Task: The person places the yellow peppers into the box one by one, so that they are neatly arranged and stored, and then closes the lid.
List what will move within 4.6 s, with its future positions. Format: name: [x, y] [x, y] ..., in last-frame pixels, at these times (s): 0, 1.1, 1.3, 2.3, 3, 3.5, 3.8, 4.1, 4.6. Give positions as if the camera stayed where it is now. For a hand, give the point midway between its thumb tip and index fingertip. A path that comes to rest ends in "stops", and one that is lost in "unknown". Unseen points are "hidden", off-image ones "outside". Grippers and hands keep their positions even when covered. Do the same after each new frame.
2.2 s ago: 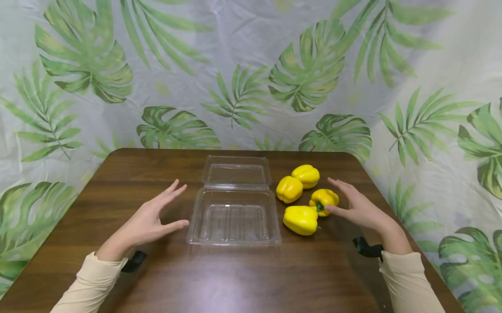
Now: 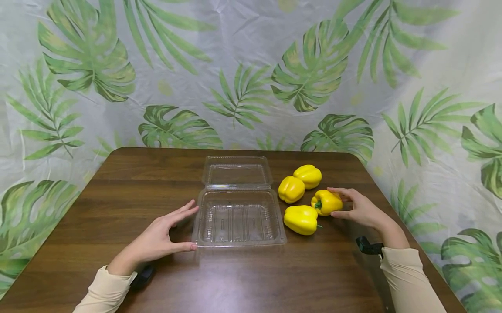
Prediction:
yellow bell pepper: [327, 203] [326, 202] [325, 202] [329, 194] [327, 182] [323, 175] [319, 173] [313, 169] [299, 165]
right hand: [330, 200] [331, 198] [330, 197] [335, 191] [332, 179] [327, 171] [324, 168] [318, 165] [305, 162]

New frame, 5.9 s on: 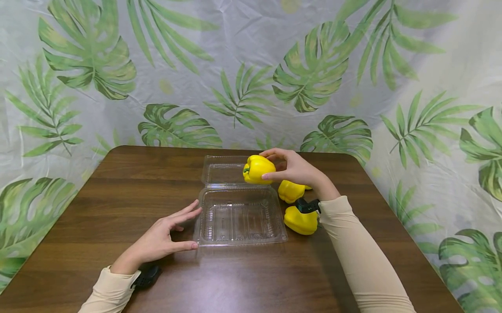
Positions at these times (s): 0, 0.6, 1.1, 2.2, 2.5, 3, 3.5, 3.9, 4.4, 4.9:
yellow bell pepper: [259, 170] [239, 182] [228, 192] [219, 206] stops
right hand: [265, 167] [244, 179] [233, 189] [222, 203] [223, 203] [222, 205] [221, 205] [222, 204] [222, 205] [229, 200]

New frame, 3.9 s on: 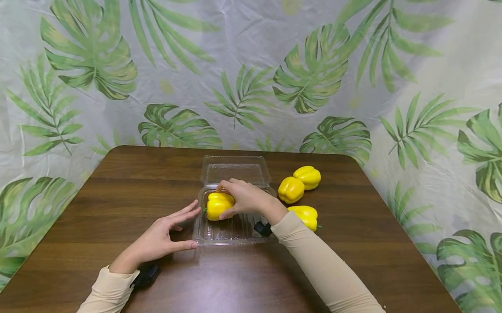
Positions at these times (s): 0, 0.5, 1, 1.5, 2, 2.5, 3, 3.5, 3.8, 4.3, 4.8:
right hand: [222, 204] [223, 205] [229, 200] [252, 192] [275, 195] [290, 204] [297, 210] [302, 215] [304, 216] [308, 216] [312, 219]

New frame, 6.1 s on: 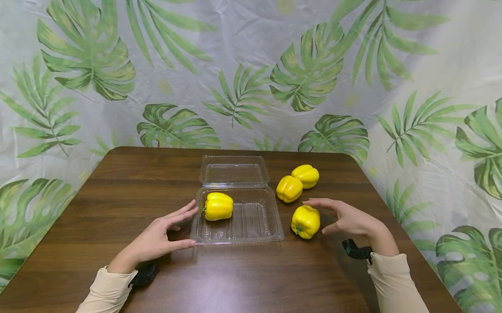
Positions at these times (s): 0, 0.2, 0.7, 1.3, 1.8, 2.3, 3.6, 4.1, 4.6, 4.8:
yellow bell pepper: [306, 222] [306, 223] [305, 221] [307, 221] [306, 220] [306, 215] [292, 194] [278, 190] [269, 191] [265, 192]
right hand: [315, 216] [313, 218] [311, 217] [309, 216] [305, 216] [306, 211] [292, 190] [278, 186] [269, 187] [264, 188]

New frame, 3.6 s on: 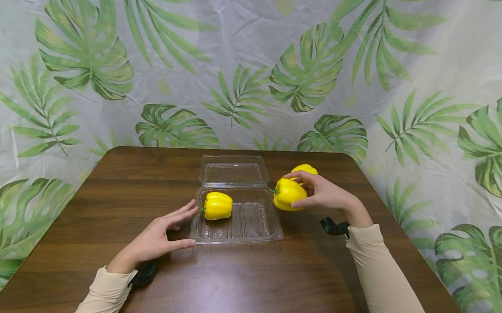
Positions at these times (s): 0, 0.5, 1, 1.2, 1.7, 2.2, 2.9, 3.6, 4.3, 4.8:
yellow bell pepper: [290, 195] [277, 191] [268, 192] [264, 193] [257, 195] [254, 199] [252, 200] stops
right hand: [290, 192] [277, 188] [267, 188] [263, 189] [255, 192] [252, 195] [248, 198] stops

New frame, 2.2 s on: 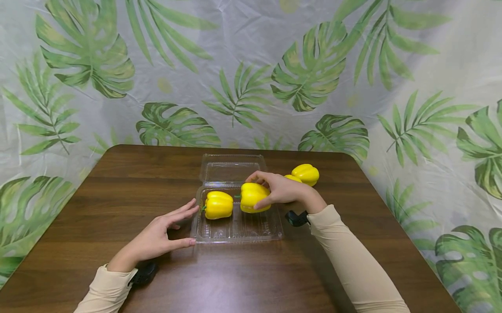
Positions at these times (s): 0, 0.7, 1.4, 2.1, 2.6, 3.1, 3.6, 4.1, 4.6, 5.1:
right hand: [253, 195] [250, 198] [248, 199] [250, 201] [249, 201] [250, 200] [253, 197] [265, 186] [279, 182] [287, 184]

